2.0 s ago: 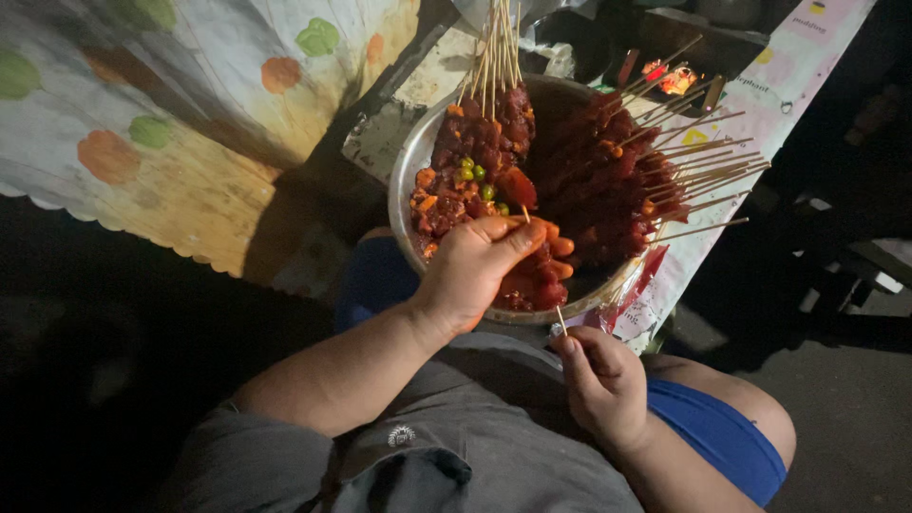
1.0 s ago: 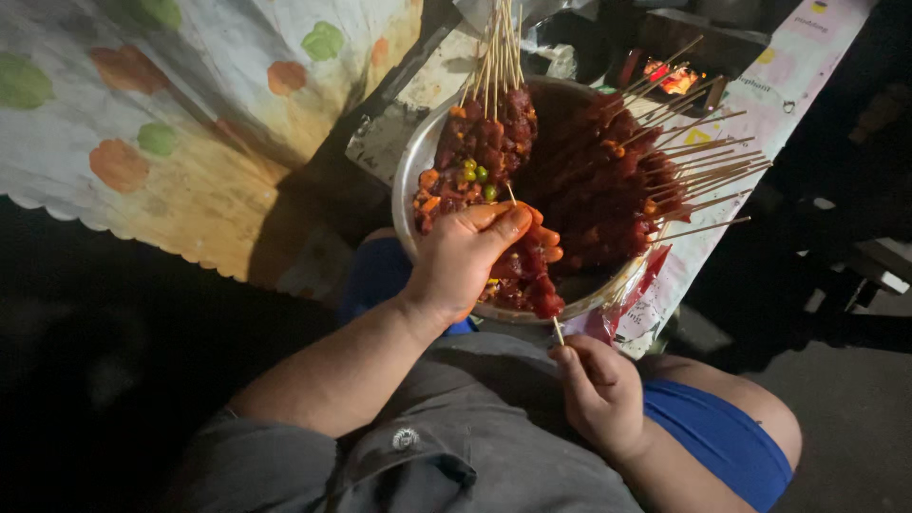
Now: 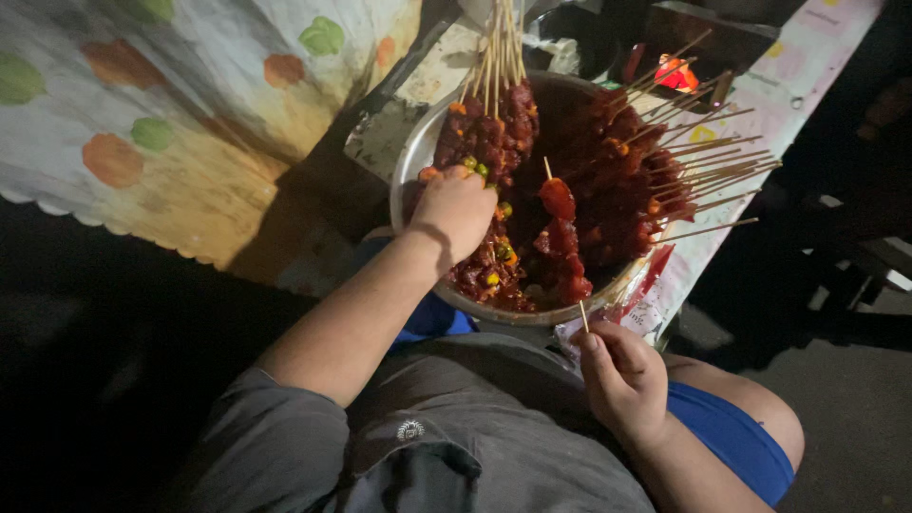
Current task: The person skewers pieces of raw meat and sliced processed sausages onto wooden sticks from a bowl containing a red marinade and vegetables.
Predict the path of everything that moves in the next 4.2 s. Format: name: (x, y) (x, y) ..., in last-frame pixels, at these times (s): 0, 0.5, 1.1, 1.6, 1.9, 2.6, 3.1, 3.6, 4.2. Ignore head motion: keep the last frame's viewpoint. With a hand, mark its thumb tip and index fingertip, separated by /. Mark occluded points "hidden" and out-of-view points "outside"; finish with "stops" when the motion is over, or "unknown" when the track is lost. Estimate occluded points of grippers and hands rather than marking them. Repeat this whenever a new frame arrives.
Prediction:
skewer of bright red meat slices: (566, 247) (568, 245) (539, 257) (539, 258) (534, 261) (532, 263) (528, 273) (530, 265) (532, 274)
red marinated meat slice: hidden (477, 183) (474, 162) (485, 169) (484, 172) (481, 174) (477, 180) (491, 182) (513, 207)
left hand: (477, 209)/(475, 206) (483, 184)/(480, 167) (469, 169)/(479, 152) (484, 179)/(495, 171) (468, 164)/(493, 165) (476, 178)/(488, 140) (463, 159)/(475, 154) (485, 171)/(495, 159) (499, 198)/(509, 185)
right hand: (590, 340)/(580, 338) (591, 337)/(581, 337) (572, 346)/(562, 343) (573, 347)/(563, 345) (570, 348)/(561, 347) (571, 350)/(561, 349) (570, 358)/(563, 356) (569, 350)/(562, 348) (563, 354)/(561, 346)

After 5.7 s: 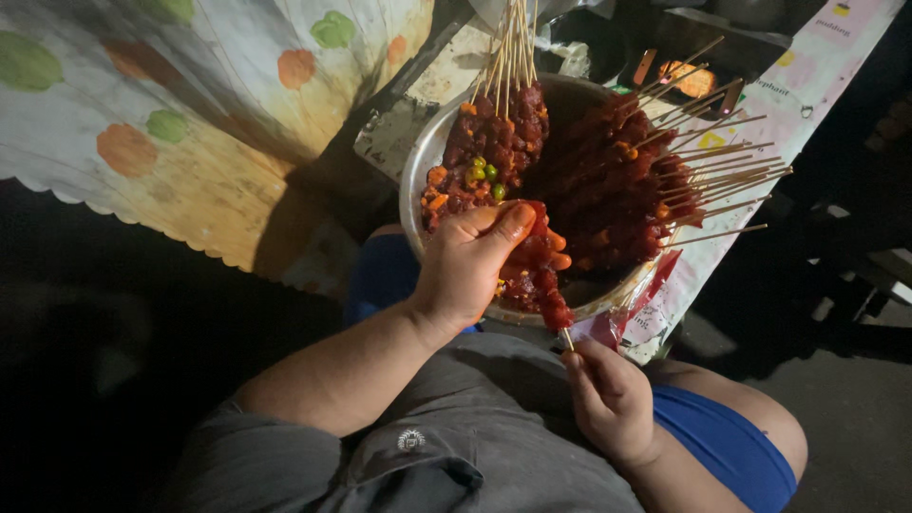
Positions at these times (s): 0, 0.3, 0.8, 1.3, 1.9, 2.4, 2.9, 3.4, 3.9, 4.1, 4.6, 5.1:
skewer of bright red meat slices: (546, 278) (551, 268) (553, 263) (555, 254) (580, 239) (621, 192) (623, 203) stops
red marinated meat slice: (533, 218) (530, 204) (533, 204) (541, 191) (566, 177) (567, 186) hidden hidden hidden hidden hidden hidden
bare wooden stick: hidden hidden hidden hidden hidden hidden hidden hidden hidden hidden (782, 183) (834, 261)
left hand: (519, 211)/(545, 216) (531, 230)/(548, 212) (572, 267)/(580, 257) (577, 290)/(588, 259) (528, 278)/(515, 214) (511, 260)/(492, 218) (501, 262)/(490, 226) (510, 260)/(488, 228) (511, 261)/(490, 227) (511, 260)/(490, 227) (516, 262)/(497, 227) (520, 261)/(502, 222)
right hand: (570, 360)/(570, 353) (576, 354)/(574, 350) (577, 348)/(575, 347) (580, 344)/(577, 342) (610, 341)/(606, 322) (728, 207)/(727, 199) (783, 168)/(774, 159) (701, 192)/(708, 187) (668, 168)/(668, 171) (718, 158)/(698, 154) (833, 153)/(837, 153) outside/(910, 245)

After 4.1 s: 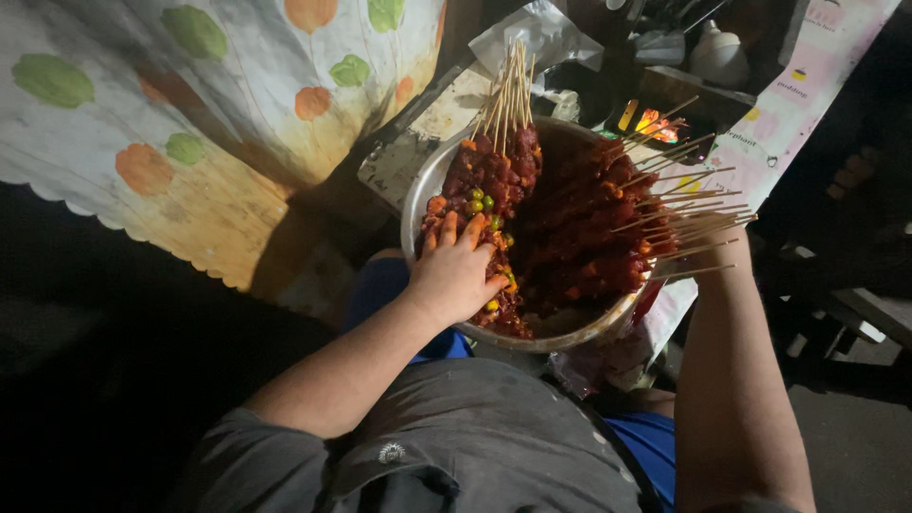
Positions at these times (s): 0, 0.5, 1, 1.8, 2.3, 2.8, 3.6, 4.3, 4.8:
bare wooden stick: hidden (759, 219) (810, 294) (677, 442) (634, 312) (590, 306) hidden hidden hidden
left hand: (504, 284)/(484, 252) (509, 287)/(491, 253) (512, 286)/(495, 248) (478, 229)/(476, 215) (490, 270)/(469, 249) (456, 208)/(454, 209) (481, 243)/(467, 235) (510, 183)/(516, 179) (524, 178)/(549, 161)
right hand: (701, 194)/(682, 189) (805, 194)/(809, 193) (888, 291)/(878, 282) (756, 405)/(738, 398) (620, 375)/(606, 363) (604, 378)/(591, 364) (698, 291)/(703, 284) (680, 327)/(684, 322) (716, 373)/(713, 362)

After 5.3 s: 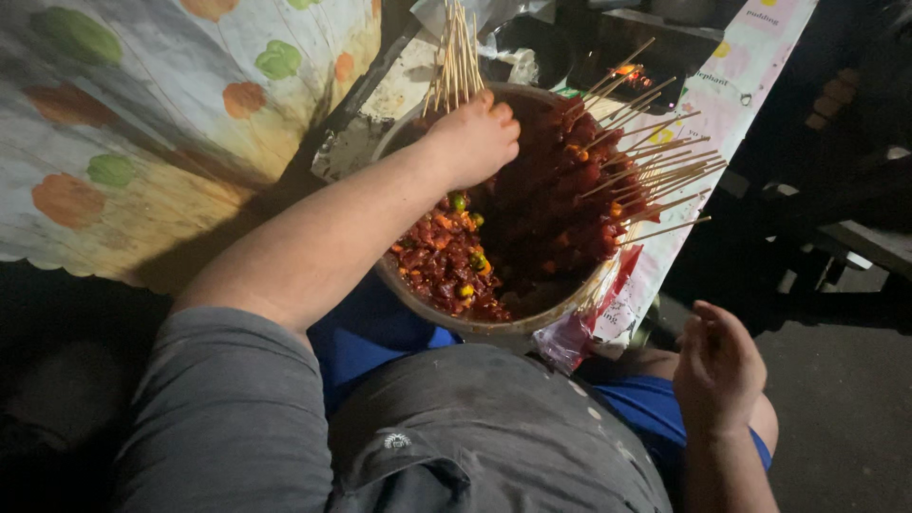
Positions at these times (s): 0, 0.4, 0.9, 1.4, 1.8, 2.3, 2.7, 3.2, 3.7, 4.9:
skewer of dark red meat chunks: (483, 137) (472, 146) (395, 181) (408, 202) (434, 201) (455, 210) (410, 215) (467, 224) (503, 198) (500, 229)
left hand: (482, 157)/(493, 144) (478, 165)/(473, 157) (410, 205)/(413, 204) (417, 209)/(432, 203) (459, 221)/(463, 183) (475, 227)/(482, 197) (436, 226)/(436, 198) (468, 238)/(471, 221) (522, 210)/(521, 213) (514, 240)/(527, 227)
right hand: (695, 319)/(709, 306) (641, 189)/(642, 165) (655, 154)/(635, 151) (706, 193)/(696, 194) (691, 203)/(686, 197) (671, 208)/(664, 203) (649, 201)/(630, 191) (633, 204)/(617, 181) (664, 306)/(667, 295) (525, 323)/(521, 324)

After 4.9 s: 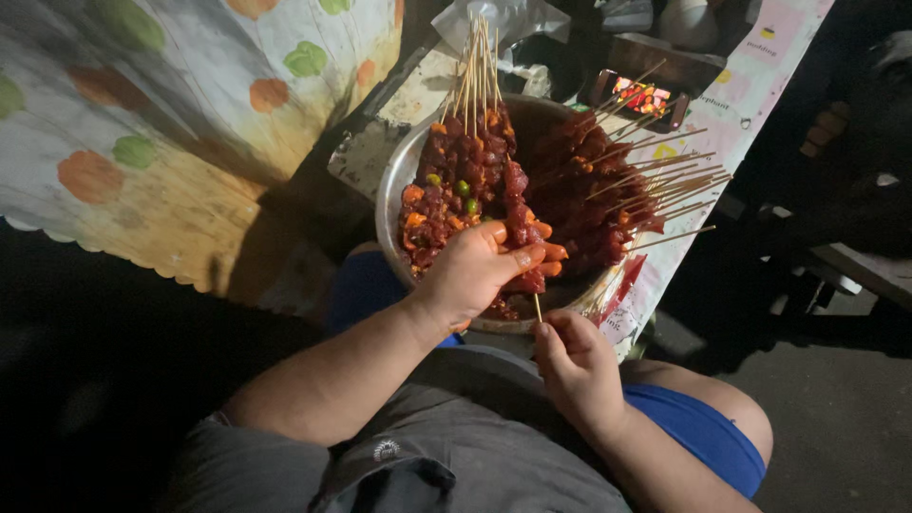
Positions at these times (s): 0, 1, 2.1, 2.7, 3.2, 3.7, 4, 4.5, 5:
skewer of dark red meat chunks: (523, 235) (523, 237) (529, 242) (531, 254) (519, 267) (529, 266) (535, 257) (541, 257) (551, 267)
left hand: (537, 246)/(549, 235) (547, 266)/(554, 252) (525, 234)/(544, 240) (521, 215)/(543, 227) (488, 189)/(512, 196) (491, 209)/(501, 200) (456, 265)/(447, 261) (459, 293)/(455, 272) (472, 235)/(482, 225)
right hand: (540, 329)/(534, 330) (547, 314)/(535, 321) (545, 330)/(540, 328) (545, 332)/(541, 331) (541, 339)/(538, 333) (550, 338)/(546, 336) (556, 336)/(553, 332) (564, 335)/(560, 337) (572, 343)/(570, 341)

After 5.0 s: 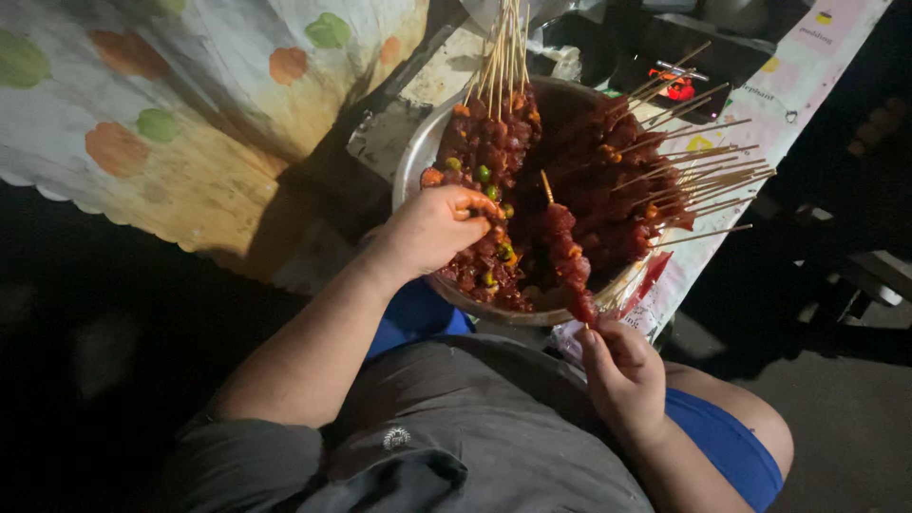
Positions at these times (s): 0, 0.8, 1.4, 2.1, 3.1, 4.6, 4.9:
skewer of dark red meat chunks: (570, 258) (544, 265) (541, 267) (538, 269) (535, 266) (549, 259) (549, 262)
dark red marinated meat chunk: (482, 214) (480, 188) (480, 183) (486, 182) (492, 195) (526, 194) (529, 198)
left hand: (490, 223)/(501, 212) (484, 196)/(493, 181) (487, 191)/(494, 177) (477, 170)/(485, 161) (482, 178)/(496, 180) (505, 206)/(528, 202) (512, 194)/(541, 192)
right hand: (588, 337)/(586, 335) (575, 346)/(571, 341) (574, 346)/(570, 342) stops

